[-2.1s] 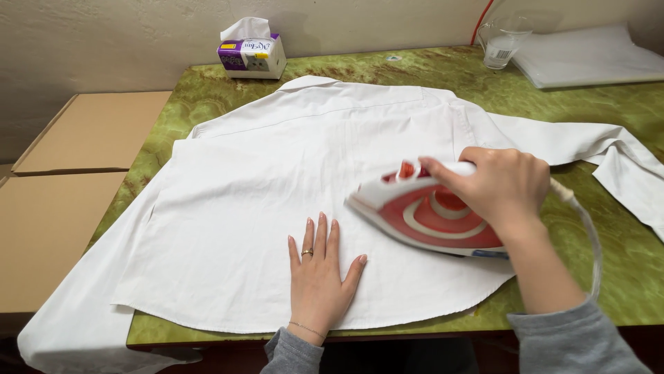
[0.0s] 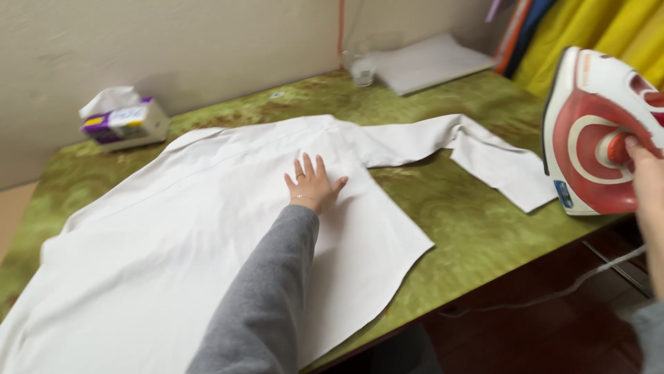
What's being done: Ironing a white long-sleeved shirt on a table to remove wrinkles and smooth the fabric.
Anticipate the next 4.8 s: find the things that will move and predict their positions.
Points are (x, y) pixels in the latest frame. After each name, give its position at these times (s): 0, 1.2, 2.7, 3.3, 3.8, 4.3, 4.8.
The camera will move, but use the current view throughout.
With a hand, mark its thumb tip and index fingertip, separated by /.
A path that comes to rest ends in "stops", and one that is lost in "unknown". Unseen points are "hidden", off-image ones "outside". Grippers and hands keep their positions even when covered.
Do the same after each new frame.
red and white steam iron: (600, 137) (615, 155) hidden hidden hidden hidden (582, 166)
white long-sleeved shirt: (223, 223) (192, 239) (127, 255) (97, 274) (185, 297) (174, 254) (159, 250)
left hand: (345, 176)/(317, 157) (310, 190)/(283, 171) (204, 239)/(207, 235) (167, 226)/(191, 203) (183, 269)/(171, 287) (295, 192)/(272, 180) (235, 198)/(228, 190)
right hand: (630, 134)/(640, 124) (598, 182)/(631, 187) (481, 157)/(487, 148) (428, 157)/(444, 148) (454, 160)/(472, 149) (324, 191)/(329, 174) (476, 172)/(482, 157)

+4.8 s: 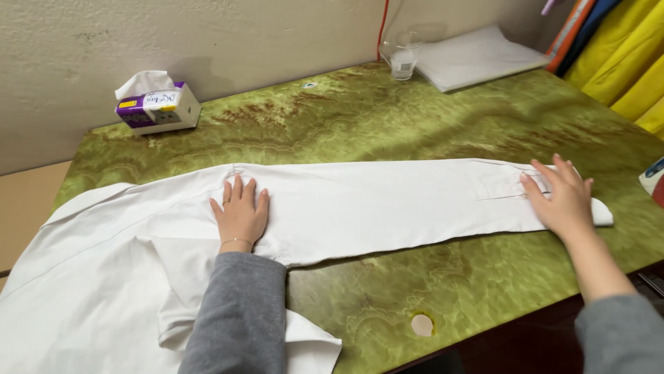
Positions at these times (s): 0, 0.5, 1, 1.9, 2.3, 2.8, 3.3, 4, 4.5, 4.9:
red and white steam iron: (656, 181) outside outside (301, 200) (300, 201) (290, 197) (282, 190) (288, 199) (418, 199) (418, 195)
white long-sleeved shirt: (187, 239) (170, 247) stops
left hand: (264, 191)/(256, 182) (256, 185)/(254, 180) (260, 184)/(257, 176) (240, 201)/(240, 178) (239, 199)/(238, 178) (237, 199)/(236, 179) (236, 200)/(233, 178) (241, 191)/(236, 178) stops
right hand: (524, 178)/(531, 163) outside outside (279, 173)/(294, 152) (274, 174)/(291, 156) (262, 166)/(286, 152) (255, 157)/(280, 146) (261, 166)/(283, 151) (386, 156)/(422, 145) (382, 159)/(421, 142)

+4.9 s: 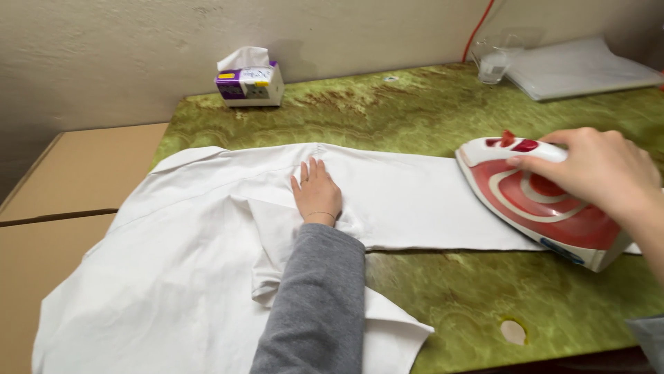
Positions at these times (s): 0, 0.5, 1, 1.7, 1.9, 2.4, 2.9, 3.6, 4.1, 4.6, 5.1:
red and white steam iron: (539, 199) (371, 176) (431, 173) (499, 185) (432, 199) (382, 185) (378, 181) (443, 225) (569, 231) (554, 220) (516, 202)
right hand: (503, 158)/(540, 147) (350, 139)/(370, 137) (419, 133)/(439, 127) (469, 138)/(499, 126) (410, 157)/(425, 146) (364, 145)/(380, 137) (357, 141)/(377, 137) (421, 178)/(449, 171) (555, 174)/(576, 185) (533, 172)/(564, 164) (502, 149)/(539, 163)

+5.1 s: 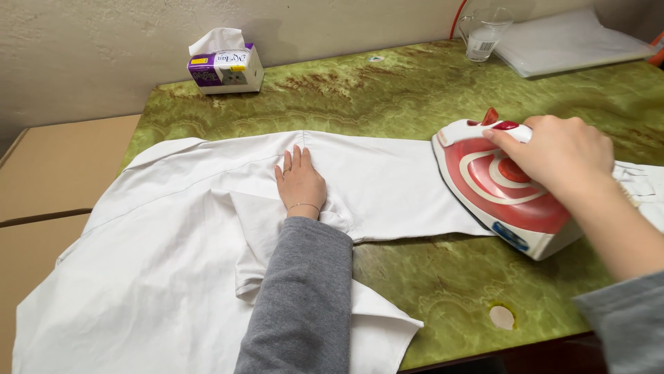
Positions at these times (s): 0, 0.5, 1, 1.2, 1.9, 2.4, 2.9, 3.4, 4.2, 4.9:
red and white steam iron: (503, 185) (482, 179) (446, 173) (381, 179) (499, 170) (541, 187) (535, 188) (516, 179) (486, 171) (464, 165)
left hand: (308, 169)/(304, 150) (321, 161)/(303, 148) (313, 160)/(303, 148) (312, 159)/(303, 148) (311, 163)/(302, 149) stops
right hand: (488, 130)/(526, 143) (456, 130)/(489, 131) (408, 130)/(436, 120) (357, 139)/(376, 133) (473, 118)/(514, 124) (521, 147)/(538, 136) (518, 153)/(530, 141) (503, 135)/(518, 123) (468, 136)/(515, 142) (449, 133)/(486, 138)

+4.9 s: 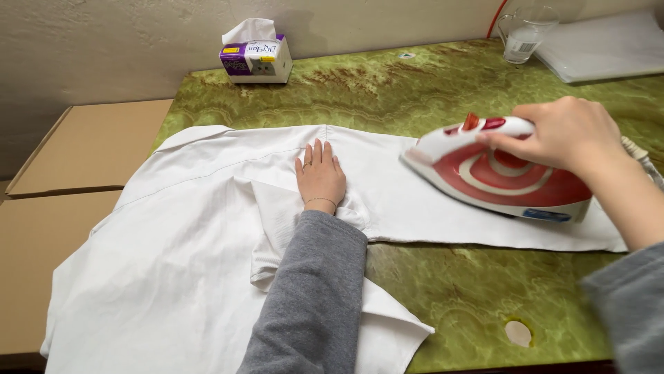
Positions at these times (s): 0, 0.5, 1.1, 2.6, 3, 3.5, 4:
red and white steam iron: (498, 171) (491, 167) (450, 166) (531, 179) (419, 172) (404, 149) (450, 188)
right hand: (485, 137)/(525, 145) (470, 139)/(518, 143) (423, 132)/(469, 127) (512, 141)/(550, 136) (392, 137)/(420, 125) (377, 120)/(417, 126) (429, 161)/(450, 158)

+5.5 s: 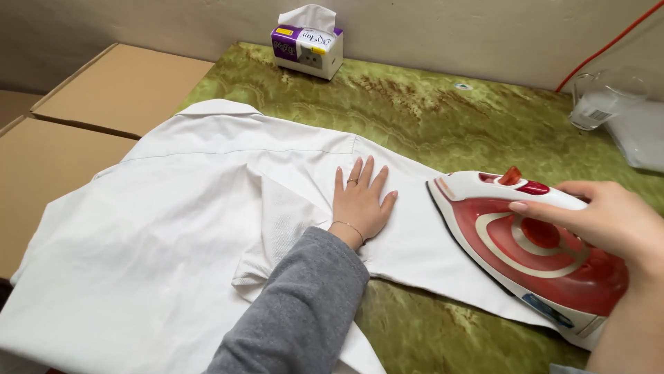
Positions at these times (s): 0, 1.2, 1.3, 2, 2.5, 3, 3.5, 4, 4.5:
red and white steam iron: (529, 247) (488, 212) (515, 218) (605, 266) (527, 273) (531, 282) (630, 315) (618, 305) (608, 305)
left hand: (395, 192)/(385, 168) (383, 184)/(373, 160) (383, 185)/(374, 160) (386, 186)/(377, 161) (387, 174)/(378, 163) (386, 184)/(376, 165) stops
right hand: (514, 201)/(547, 226) (486, 165)/(508, 156) (519, 175)/(541, 164) (629, 214)/outside (534, 226)/(548, 207) (534, 235)/(555, 220) (641, 261)/outside (645, 247)/outside (615, 242)/(642, 256)

